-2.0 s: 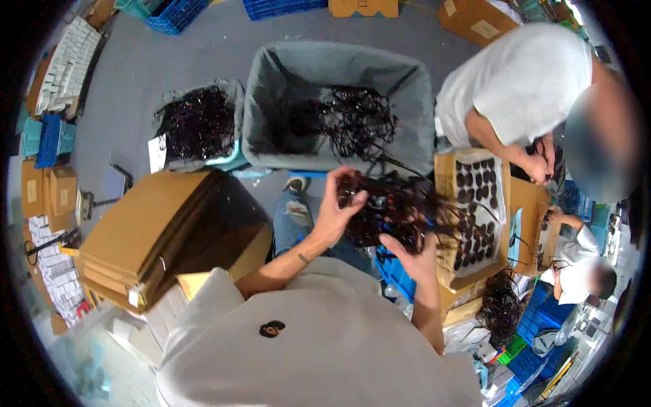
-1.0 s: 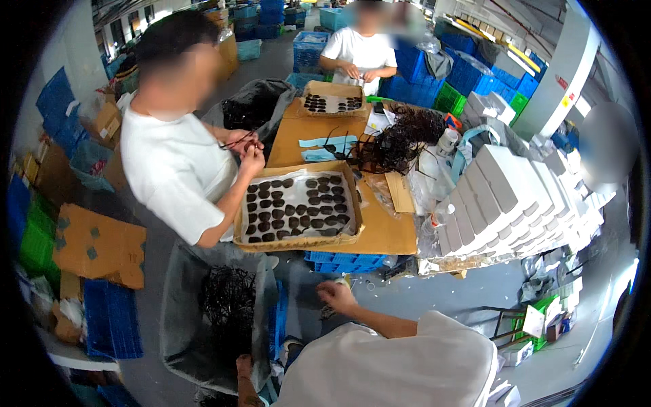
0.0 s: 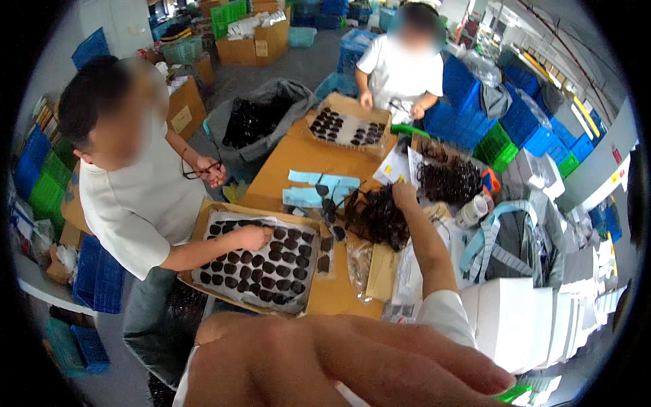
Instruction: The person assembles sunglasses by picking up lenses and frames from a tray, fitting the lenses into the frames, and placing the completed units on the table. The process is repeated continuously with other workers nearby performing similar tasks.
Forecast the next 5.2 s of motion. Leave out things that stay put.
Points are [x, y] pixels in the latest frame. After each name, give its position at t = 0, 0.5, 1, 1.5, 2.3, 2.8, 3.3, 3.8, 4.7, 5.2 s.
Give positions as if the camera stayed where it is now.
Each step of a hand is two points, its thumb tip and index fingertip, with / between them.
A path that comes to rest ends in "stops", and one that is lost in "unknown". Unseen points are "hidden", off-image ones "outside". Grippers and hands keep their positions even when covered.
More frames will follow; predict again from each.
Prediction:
white translucent sheet: hidden hidden hidden hidden [439, 253] [446, 260] [466, 207] [394, 244] [292, 269] [322, 266]
dark sunglasses: hidden hidden hidden [284, 321] [424, 232] [433, 238] stops
left hand: outside/[357, 402] [252, 248]/[253, 244] [255, 242]/[256, 240] [287, 321]/[288, 310] [321, 330]/[324, 325] [336, 317]/[339, 312] [361, 294]/[365, 290] [376, 252]/[389, 263] [289, 269]/[304, 282] [228, 258]/[249, 262]
right hand: [398, 193]/[399, 194] [429, 183]/[430, 181] [401, 223]/[400, 219] [287, 324]/[282, 310] [421, 244]/[437, 249] [426, 248]/[428, 248] [489, 187]/[492, 192] [400, 260]/[387, 260] [320, 287]/[321, 287] [363, 275]/[354, 279]

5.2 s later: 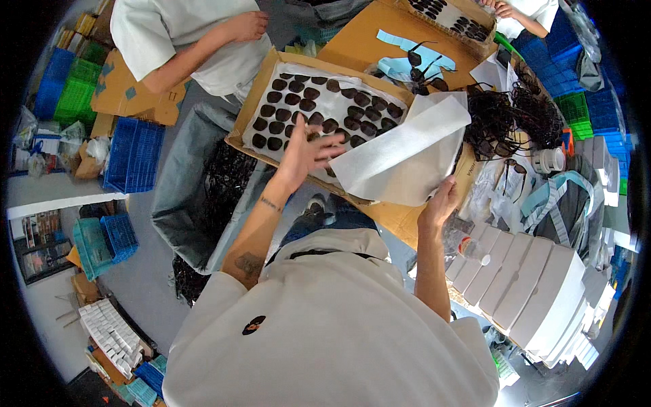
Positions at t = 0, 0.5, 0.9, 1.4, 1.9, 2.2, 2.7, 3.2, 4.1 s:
white translucent sheet: [407, 151] [357, 122] [309, 103] [311, 128] [315, 121] [317, 121] [318, 117] [297, 122] [297, 122]
left hand: [299, 119]/[323, 127] [299, 133]/[295, 129] [271, 132]/[268, 119] [264, 134]/[261, 116] [302, 105]/[294, 83] [295, 94]/[294, 84] [299, 116]/[293, 96] [295, 154]/[282, 137] [391, 221]/[397, 211]
right hand: [452, 177]/[438, 177] [420, 167]/[409, 175] [341, 134]/[335, 91] [357, 163]/[351, 158] [352, 143]/[350, 137] [355, 137]/[352, 132] [327, 147]/[331, 128] [378, 138]/[383, 124] [496, 196]/[506, 196]

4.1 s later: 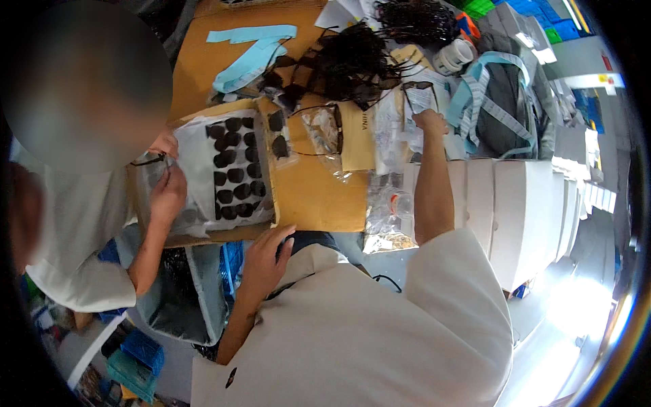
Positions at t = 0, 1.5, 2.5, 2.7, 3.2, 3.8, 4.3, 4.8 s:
brown sunglasses frame: [334, 127] [337, 122] [265, 207] [208, 215] [295, 238] [291, 217] [290, 223] [322, 193]
left hand: [293, 241]/[294, 227] outside [262, 211]/[274, 195] [213, 207]/[231, 209] [291, 243]/[276, 237] [289, 215]/[298, 213] [294, 220]/[296, 215] [316, 192]/[322, 180]
right hand: [415, 124]/[426, 117] [333, 127]/[347, 121] [273, 224]/[265, 203] [284, 227]/[277, 209] [301, 226]/[296, 215] [291, 231]/[283, 218] [296, 225]/[290, 218] [315, 203]/[305, 195]

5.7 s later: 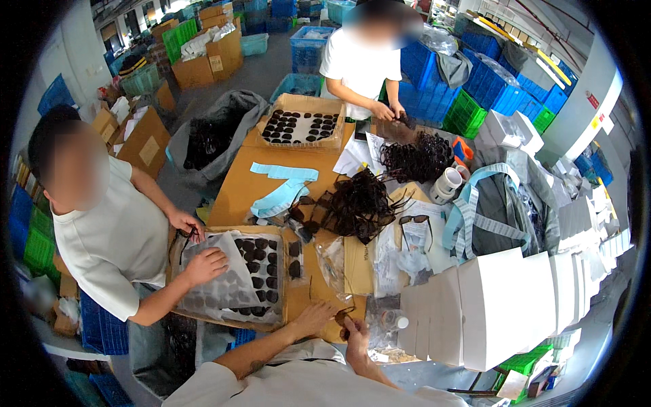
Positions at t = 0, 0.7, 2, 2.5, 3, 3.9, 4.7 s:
brown sunglasses frame: [341, 315] [322, 312] stops
dark lens: [345, 333] [303, 272] [268, 270] [215, 260] [199, 241] [191, 243] [191, 243]
dark lens: hidden [265, 264] [252, 276] [214, 296] [227, 297] [261, 250] [272, 246]
left hand: [334, 318]/[332, 309] [258, 262]/[265, 265] [248, 276]/[247, 272] [215, 299]/[212, 294] [227, 299]/[225, 294] [258, 254]/[256, 250] [265, 275]/[264, 253]
right hand: [346, 319]/[346, 322] [306, 273]/[302, 262] [275, 271]/[277, 253] [221, 261]/[222, 254] [204, 242]/[206, 235] [267, 256]/[268, 246] [274, 265]/[275, 250]

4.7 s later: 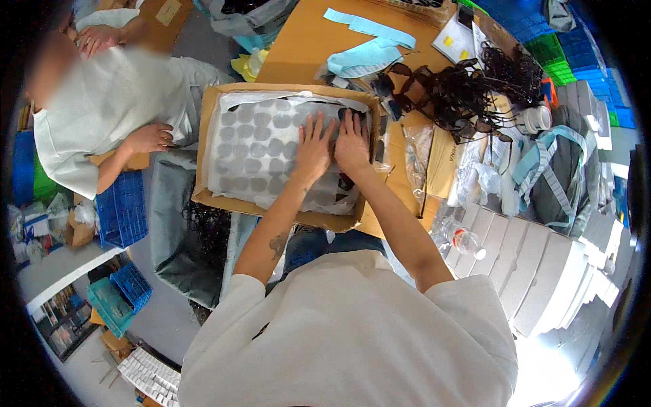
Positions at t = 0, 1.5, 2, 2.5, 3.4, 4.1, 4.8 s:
brown sunglasses frame: hidden [520, 157] [373, 381] [359, 383] [241, 249] [222, 276] [247, 276]
dark lens: hidden hidden hidden hidden [329, 176] [327, 109] [333, 112]
left hand: [327, 149]/[330, 122] [300, 176]/[296, 157] [338, 201]/[347, 197] [344, 236]/[348, 222] [239, 218]/[249, 215] [231, 261]/[241, 258] [266, 225]/[265, 216]
right hand: [340, 139]/[344, 120] [459, 86]/[455, 76] [351, 236]/[347, 217] [337, 240]/[332, 230] [326, 190]/[334, 177] [331, 109]/[335, 104] [281, 171]/[276, 162]

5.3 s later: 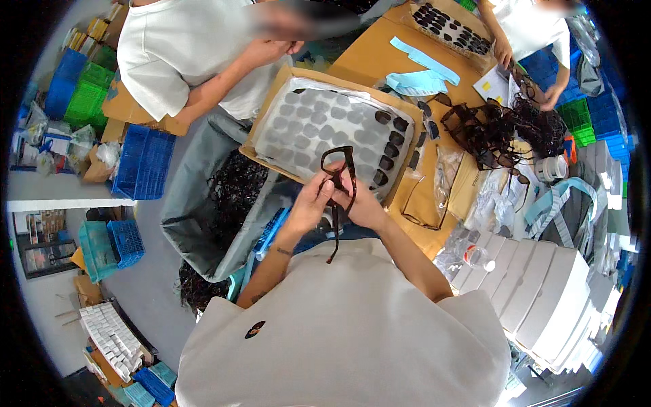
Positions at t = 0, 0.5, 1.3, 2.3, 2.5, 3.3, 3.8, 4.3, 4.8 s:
brown sunglasses frame: [338, 181] [314, 168] [251, 219] [424, 188] [438, 197] [417, 209] stops
brown sunglasses frame: hidden hidden hidden hidden hidden hidden [429, 155] [367, 190] [332, 195]
left hand: [326, 176]/[331, 170] [314, 172]/[317, 163] [245, 218]/[248, 213] [409, 221]/[412, 189] [418, 239]/[431, 216] outside [389, 162]/[391, 144] [370, 197]/[375, 192] [339, 200]/[345, 194]
right hand: [333, 187]/[326, 174] [325, 179]/[321, 169] [320, 92]/[322, 89] [407, 194]/[414, 183] [429, 203]/[430, 193] [452, 109]/[456, 100] [433, 159]/[434, 148] [367, 201]/[366, 197] [337, 206]/[334, 198]

